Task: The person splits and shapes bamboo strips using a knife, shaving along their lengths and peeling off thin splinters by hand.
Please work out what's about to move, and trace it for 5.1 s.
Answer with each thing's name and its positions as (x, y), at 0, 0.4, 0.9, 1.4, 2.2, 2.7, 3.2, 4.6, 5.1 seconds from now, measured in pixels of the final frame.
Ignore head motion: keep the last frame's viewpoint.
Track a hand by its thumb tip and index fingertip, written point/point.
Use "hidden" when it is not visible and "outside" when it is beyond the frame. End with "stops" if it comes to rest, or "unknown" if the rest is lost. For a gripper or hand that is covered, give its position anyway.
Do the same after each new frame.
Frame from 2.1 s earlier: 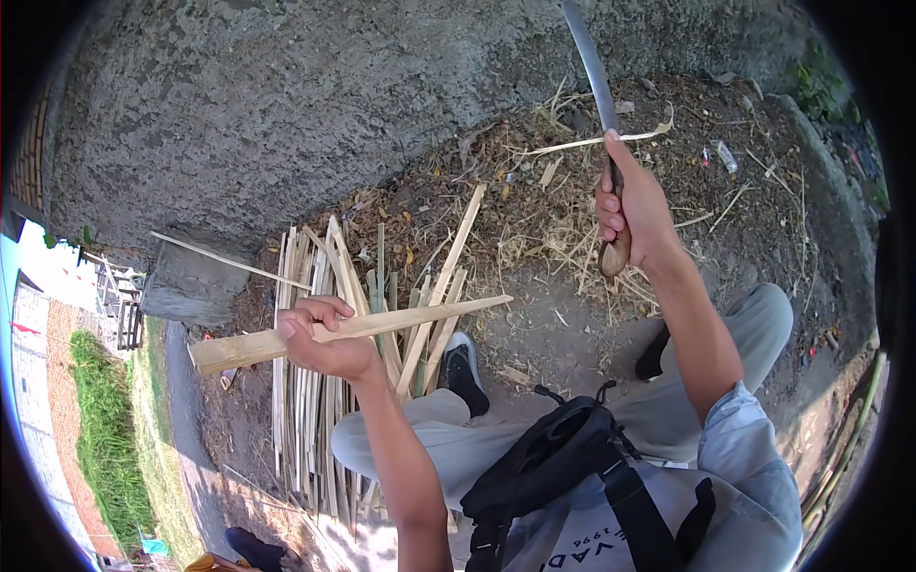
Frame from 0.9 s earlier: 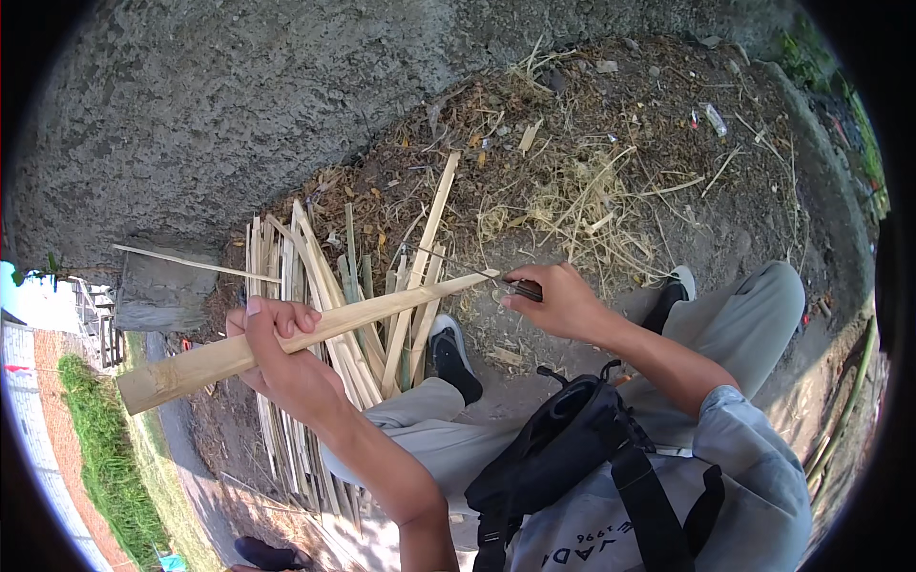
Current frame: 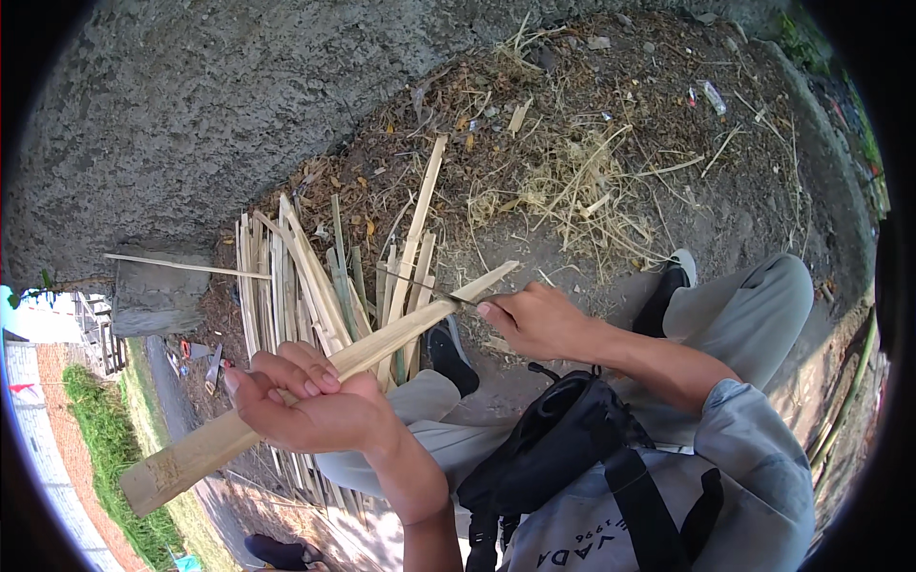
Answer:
tapered flat bamboo strip: (348, 360) (348, 368) (355, 364) (360, 361) (336, 297) (360, 317) (389, 341) (388, 370) (381, 369)
long knife with wooden handle: (455, 299) (448, 307) (451, 303) (478, 280) (440, 281) (454, 284) (473, 287) (430, 311) (470, 291)
left hand: (226, 368)/(281, 390) (246, 373)/(287, 394) (250, 371)/(280, 390) (269, 379)/(293, 400) (215, 283)/(252, 324) (256, 302)/(275, 344) (299, 336)/(312, 371) (328, 417)/(319, 427) (308, 433)/(306, 442)
right hand: (487, 306)/(500, 310) (483, 311)/(501, 322) (486, 312)/(504, 322) (503, 296)/(514, 304) (472, 301)/(493, 316) (479, 294)/(499, 313) (488, 300)/(509, 317) (477, 316)/(496, 329) (494, 312)/(511, 332)

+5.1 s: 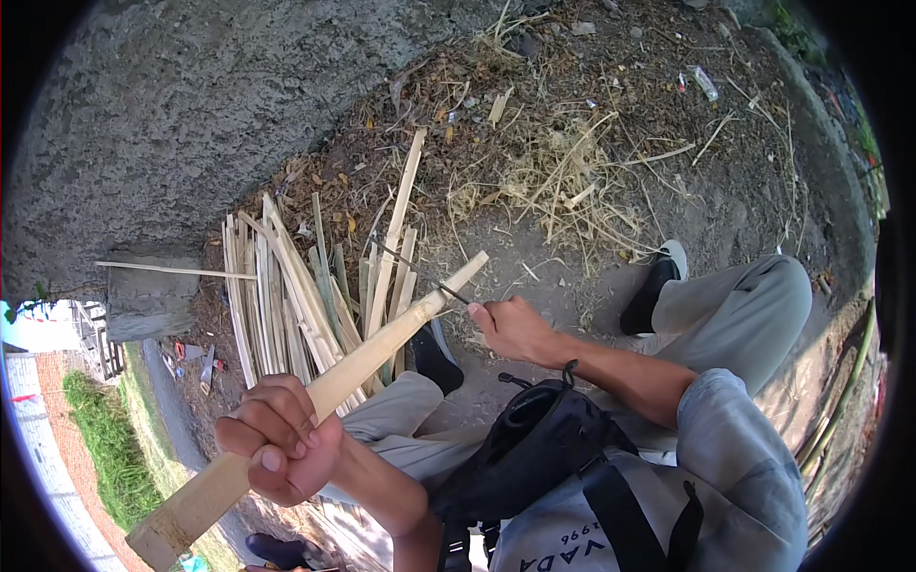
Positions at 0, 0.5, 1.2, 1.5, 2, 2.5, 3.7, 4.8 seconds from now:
tapered flat bamboo strip: (335, 385) (316, 395) (317, 385) (312, 387) (310, 378) (298, 383) (585, 146) (434, 120)
long knife with wooden handle: (447, 290) (445, 305) (474, 288) (451, 311) (517, 288) (430, 315) (719, 83) (478, 93)
left hand: (264, 449)/(268, 455) (252, 449)/(259, 457) (246, 436)/(252, 445) (242, 437)/(249, 447) (227, 421)/(241, 436) (226, 411)/(239, 430) (381, 287)/(391, 286) (371, 218)/(382, 223)
right hand: (471, 312)/(490, 331) (471, 322)/(490, 329) (499, 312)/(513, 322) (492, 319)/(503, 326) (521, 306)/(532, 317) (460, 324)/(476, 332) (628, 115)/(658, 132) (457, 198)/(489, 200)

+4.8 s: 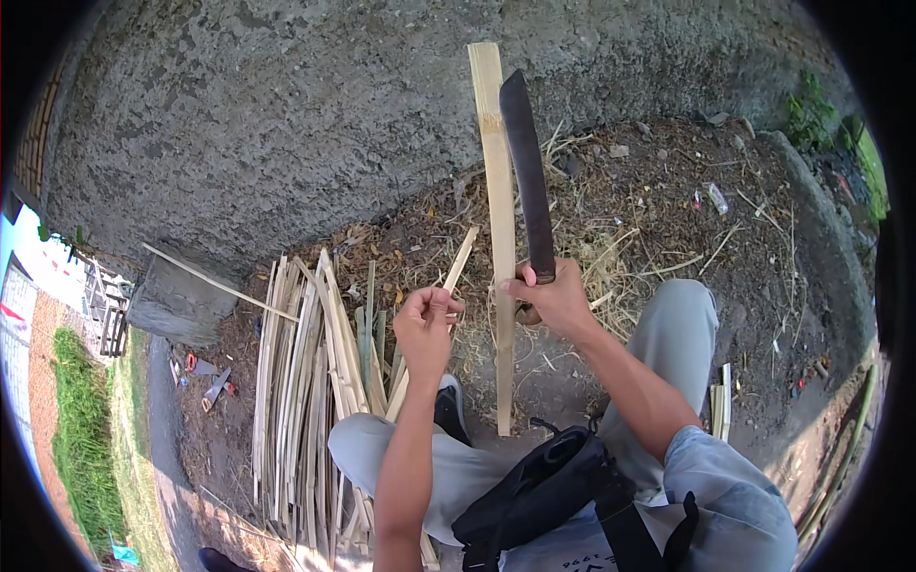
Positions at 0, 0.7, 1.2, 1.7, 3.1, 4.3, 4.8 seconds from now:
tapered flat bamboo strip: (501, 222) (505, 216) (507, 212) (550, 189) (560, 225) (561, 208) (553, 218)
long knife with wooden handle: (534, 207) (539, 206) (539, 202) (604, 200) (605, 220) stops
left hand: (443, 284)/(448, 290) (523, 315)/(507, 284) (526, 342)/(508, 302) (528, 326)/(525, 305) (536, 328)/(537, 323) (496, 304)/(496, 300) (548, 319)/(536, 315)
right hand: (508, 281)/(531, 285) (517, 277)/(542, 281) (522, 277)/(547, 283) (547, 252)/(575, 258) (560, 242)/(586, 247) (561, 243)/(588, 242) (556, 248)/(582, 250)

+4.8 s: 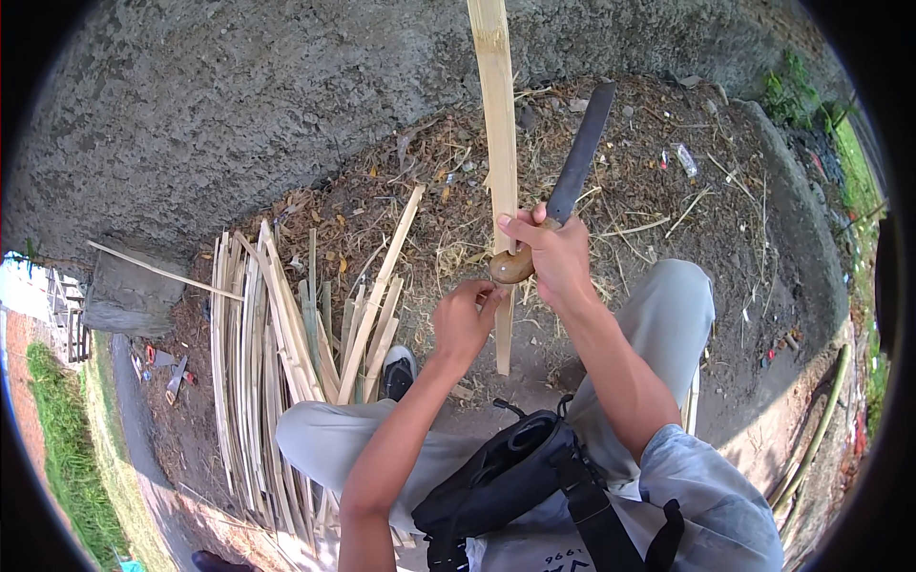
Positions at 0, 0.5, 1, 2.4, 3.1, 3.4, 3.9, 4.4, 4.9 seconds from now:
tapered flat bamboo strip: (504, 179) (492, 178) (507, 172) (481, 185) (485, 183) (486, 184) (498, 183) (489, 185) (489, 186)
long knife with wooden handle: (570, 183) (561, 163) (570, 157) (547, 158) (552, 162) (551, 162) (562, 164) (553, 164) (554, 169)
left hand: (500, 292)/(487, 286) (477, 274)/(482, 277) (484, 291)/(468, 291) (503, 305)/(487, 304) (497, 301)/(493, 303) (493, 301)/(492, 303) (405, 261)/(415, 263) (500, 308)/(494, 298) (496, 304)/(496, 293)
right hand: (508, 215)/(539, 216) (496, 224)/(531, 226) (508, 218)/(536, 225) (489, 231)/(515, 243) (490, 233)/(515, 248) (490, 232)/(516, 251) (500, 223)/(525, 241) (494, 225)/(518, 243) (494, 230)/(519, 247)

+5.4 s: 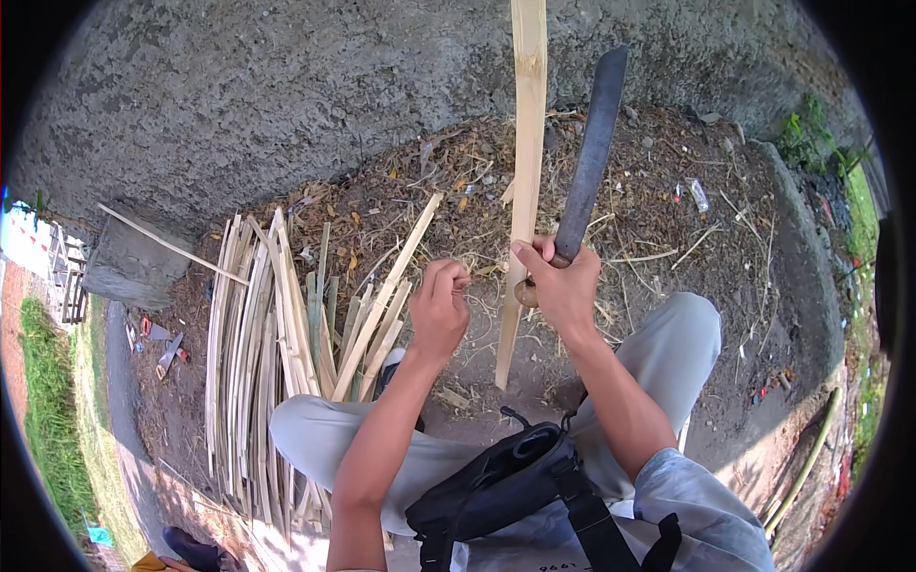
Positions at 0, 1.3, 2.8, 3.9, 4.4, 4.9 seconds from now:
tapered flat bamboo strip: (527, 186) (479, 178) (467, 194) (423, 199) (491, 186) (475, 188)
long knife with wooden handle: (587, 183) (529, 191) (502, 188) (481, 196) (543, 182) (530, 186)
left hand: (457, 277)/(463, 269) (492, 106)/(446, 65) (423, 55)/(433, 70) (295, 29)/(321, 34) (372, 118)/(368, 119) (433, 28)/(421, 30)
right hand: (523, 242)/(546, 260) (496, 266)/(519, 283) (481, 271)/(507, 287) (466, 272)/(483, 284) (501, 253)/(521, 270) (495, 259)/(513, 275)

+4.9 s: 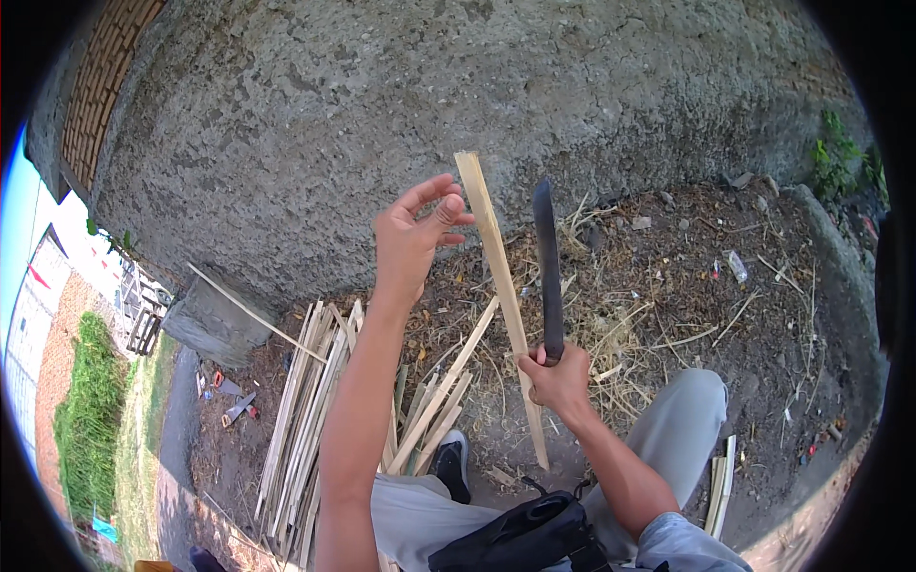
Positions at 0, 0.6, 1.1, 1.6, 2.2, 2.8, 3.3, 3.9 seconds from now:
left hand: (455, 189)/(451, 185) (401, 146)/(419, 159) (471, 171)/(475, 176) (443, 161)/(448, 175) (458, 168)/(465, 177) (495, 208)/(470, 186) (495, 208)/(482, 188) (495, 224)/(489, 200)

